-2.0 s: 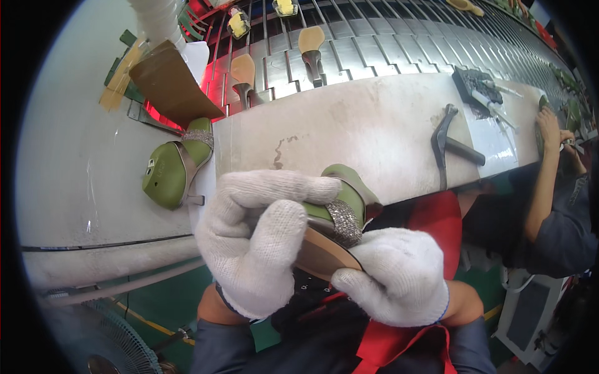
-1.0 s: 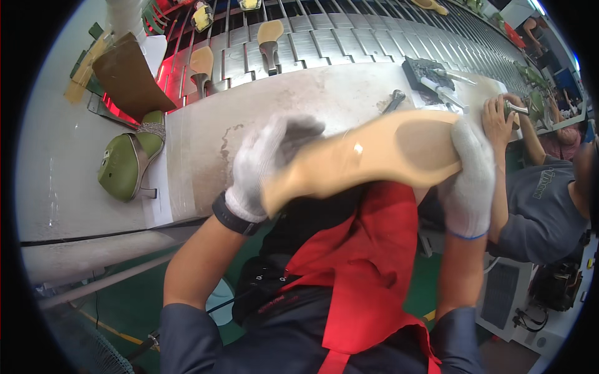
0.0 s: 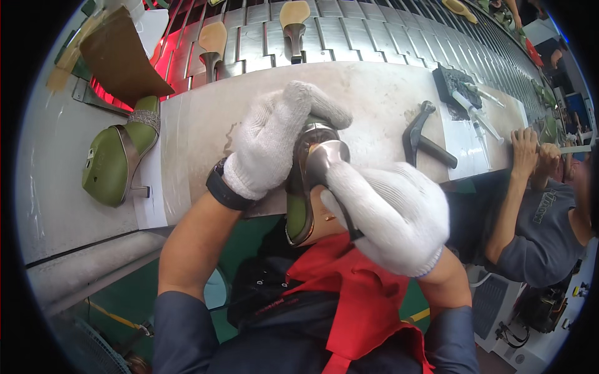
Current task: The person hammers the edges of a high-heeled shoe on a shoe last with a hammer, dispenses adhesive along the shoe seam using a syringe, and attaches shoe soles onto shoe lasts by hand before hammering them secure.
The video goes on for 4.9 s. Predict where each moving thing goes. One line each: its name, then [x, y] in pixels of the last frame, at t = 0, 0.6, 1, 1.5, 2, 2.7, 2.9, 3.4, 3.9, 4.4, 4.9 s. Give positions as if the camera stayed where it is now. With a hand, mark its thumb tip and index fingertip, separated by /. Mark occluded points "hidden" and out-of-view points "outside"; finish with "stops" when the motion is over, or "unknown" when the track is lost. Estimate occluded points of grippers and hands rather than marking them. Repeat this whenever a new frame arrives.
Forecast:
green shoe last with silver rhinestone upper: [301, 192] [298, 196] [285, 182] [301, 181] [312, 175] [316, 171] [316, 171] [320, 170] [318, 147] [315, 152] [309, 137]
tan sole with metallic high heel: [326, 192] [321, 187] [310, 182] [332, 194] [345, 171] [347, 165] [350, 163] [353, 167] [333, 119] [320, 176] [314, 164]
left hand: [297, 83]/[337, 123] [303, 87]/[344, 121] [310, 73]/[336, 105] [318, 87]/[327, 84] [326, 90]/[342, 67] [344, 78]/[348, 87] [346, 75]/[349, 86] [352, 78]/[348, 85] [300, 84]/[290, 72] [301, 201]/[298, 147] [311, 200]/[288, 146]
right hand: [339, 202]/[337, 171] [341, 205]/[326, 151] [325, 155]/[304, 117] [333, 128]/[339, 109] [343, 123]/[348, 104] [340, 162]/[351, 133] [340, 163]/[352, 132] [334, 149]/[342, 118] [331, 125]/[344, 98] [333, 186]/[327, 136] [341, 179]/[356, 129]

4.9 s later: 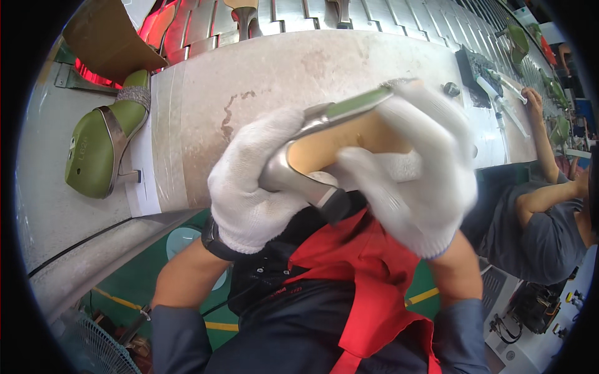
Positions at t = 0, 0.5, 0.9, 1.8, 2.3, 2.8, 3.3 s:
green shoe last with silver rhinestone upper: [332, 112] [362, 229] [354, 268] [355, 265] [358, 268] [364, 274] [317, 127]
tan sole with metallic high heel: [337, 145] [392, 237] [379, 271] [380, 271] [384, 268] [390, 267] [338, 145]
black cobbler's hammer: [452, 95] [452, 95] [452, 95] [452, 95] [452, 95] [452, 95] [463, 128]
left hand: [329, 185]/[306, 121] [351, 233]/[355, 199] [361, 288]/[362, 236] [358, 278]/[358, 231] [353, 319]/[359, 233] [356, 320]/[366, 238] [308, 166]/[319, 89]
right hand: [366, 164]/[393, 107] [368, 272]/[348, 226] [346, 316]/[335, 280] [346, 316]/[337, 273] [353, 304]/[341, 264] [345, 315]/[343, 265] [439, 142]/[446, 114]

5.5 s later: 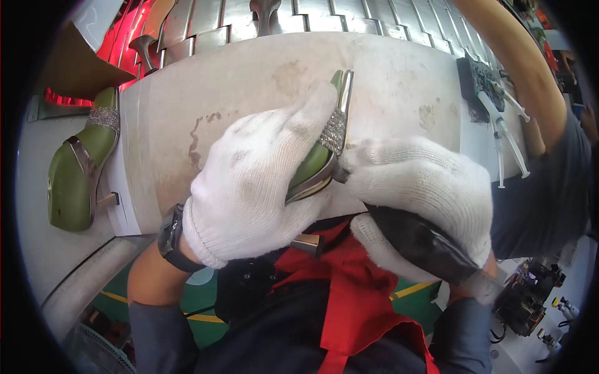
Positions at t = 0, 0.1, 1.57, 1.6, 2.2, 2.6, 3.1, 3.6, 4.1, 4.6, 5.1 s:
green shoe last with silver rhinestone upper: [314, 161] [310, 163] [289, 174] [290, 171] [287, 171] [282, 170] [324, 153] [311, 145] [340, 238] [348, 260] [245, 173]
tan sole with metallic high heel: [323, 185] [319, 187] [302, 197] [302, 193] [299, 190] [298, 190] [327, 187] [320, 171] [372, 246] [389, 287] [302, 179]
black cobbler's hammer: [416, 241] [410, 244] [326, 288] [329, 289] [332, 273] [306, 304] [417, 198] [414, 89] [463, 228] [503, 334] [374, 258]
left hand: [316, 190]/[330, 89] [317, 191]/[328, 89] [276, 224]/[284, 132] [277, 224]/[285, 134] [279, 217]/[279, 128] [274, 212]/[278, 126] [323, 181]/[320, 88] [311, 177]/[308, 84] [378, 270]/[440, 160] [405, 266]/[467, 232] [319, 233]/[289, 220]
right hand: [363, 221]/[360, 189] [352, 222]/[350, 194] [294, 261]/[288, 246] [297, 261]/[289, 246] [291, 261]/[291, 240] [276, 256]/[265, 246] [390, 202]/[381, 157] [386, 66]/[368, 59] [459, 229]/[459, 186] outside/[509, 322] [354, 264]/[346, 241]

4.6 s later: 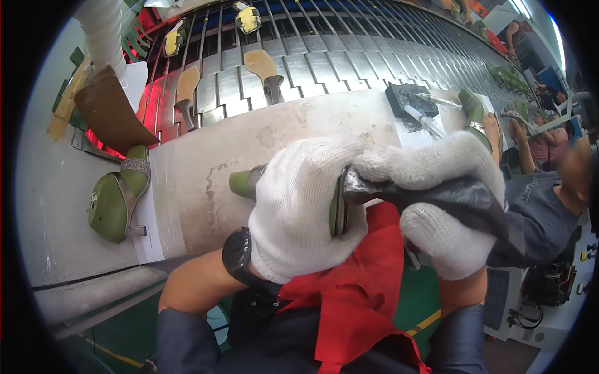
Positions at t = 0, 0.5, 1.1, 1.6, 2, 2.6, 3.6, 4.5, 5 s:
green shoe last with silver rhinestone upper: [314, 192] [256, 188] [256, 188] [252, 187] [252, 190] [254, 185] [247, 190] [243, 192] [236, 193]
tan sole with metallic high heel: [344, 208] [290, 186] [289, 188] [284, 182] [281, 181] [282, 184] [277, 183] [275, 183] [266, 185]
black cobbler's hammer: [435, 198] [354, 239] [347, 214] [340, 236] [333, 285] [339, 212] [303, 137] [300, 134] [353, 222]
left hand: [358, 205]/[353, 147] [311, 231]/[285, 204] [305, 235]/[286, 215] [294, 235]/[292, 219] [299, 232]/[292, 214] [293, 231]/[286, 221] [299, 229]/[295, 229] [302, 235]/[284, 224] [296, 237]/[269, 217]
right hand: [390, 230]/[399, 166] [339, 240]/[330, 226] [336, 222]/[328, 205] [324, 247]/[322, 230] [315, 290]/[307, 272] [328, 235]/[329, 209] [294, 179]/[286, 160] [273, 171]/[271, 167] [369, 222]/[352, 197]

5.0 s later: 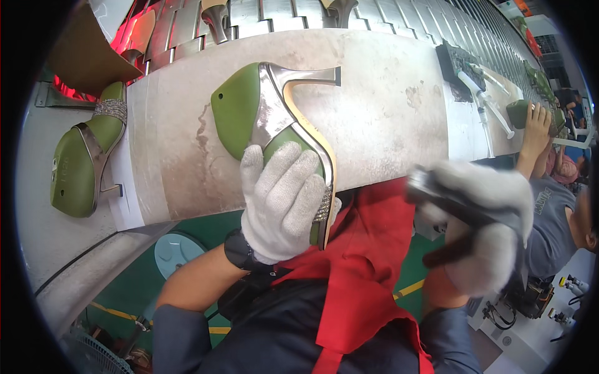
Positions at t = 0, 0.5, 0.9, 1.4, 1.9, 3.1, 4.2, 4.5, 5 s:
green shoe last with silver rhinestone upper: [271, 136] [271, 133] [218, 107] [354, 126] outside outside stops
tan sole with metallic high heel: [314, 129] [315, 125] [257, 135] [323, 177] [386, 14] [395, 18] stops
black cobbler's hammer: [463, 215] [444, 241] [381, 103] [394, 100] stops
green shoe last with silver upper, glued underside: hidden hidden hidden outside outside outside [223, 7] [202, 97] [188, 108]
tan sole with metallic high heel: [339, 10] [339, 10] [339, 10] [339, 10] [339, 10] outside outside outside [304, 74]
left hand: [333, 202]/[318, 177] [332, 195]/[320, 170] [248, 197]/[203, 131] [274, 159]/[269, 121] [310, 194]/[309, 159] outside [217, 83]/[167, 25] [199, 167]/[158, 130] [198, 165]/[161, 134]
right hand: [489, 222]/[447, 175] [432, 221]/[409, 182] [390, 135]/[391, 103] [449, 185]/[387, 120] [405, 4]/[421, 9] [344, 26]/[354, 23] [357, 15]/[355, 18] [347, 40]/[343, 33] [313, 41]/[307, 56]

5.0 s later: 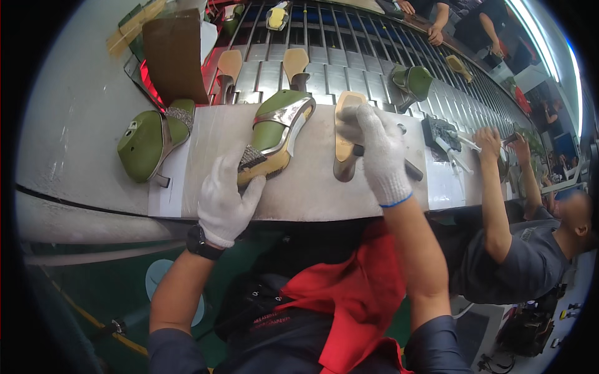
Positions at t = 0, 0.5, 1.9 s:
green shoe last with silver upper, glued underside: [276, 133] [270, 137] [349, 166]
tan sole with metallic high heel: [348, 131] [345, 120] [352, 239]
left hand: [255, 178]/[239, 145] [252, 177]/[232, 146] [356, 174]/[350, 123]
right hand: [352, 114]/[344, 122] [336, 120]/[330, 136] [345, 253]/[331, 237]

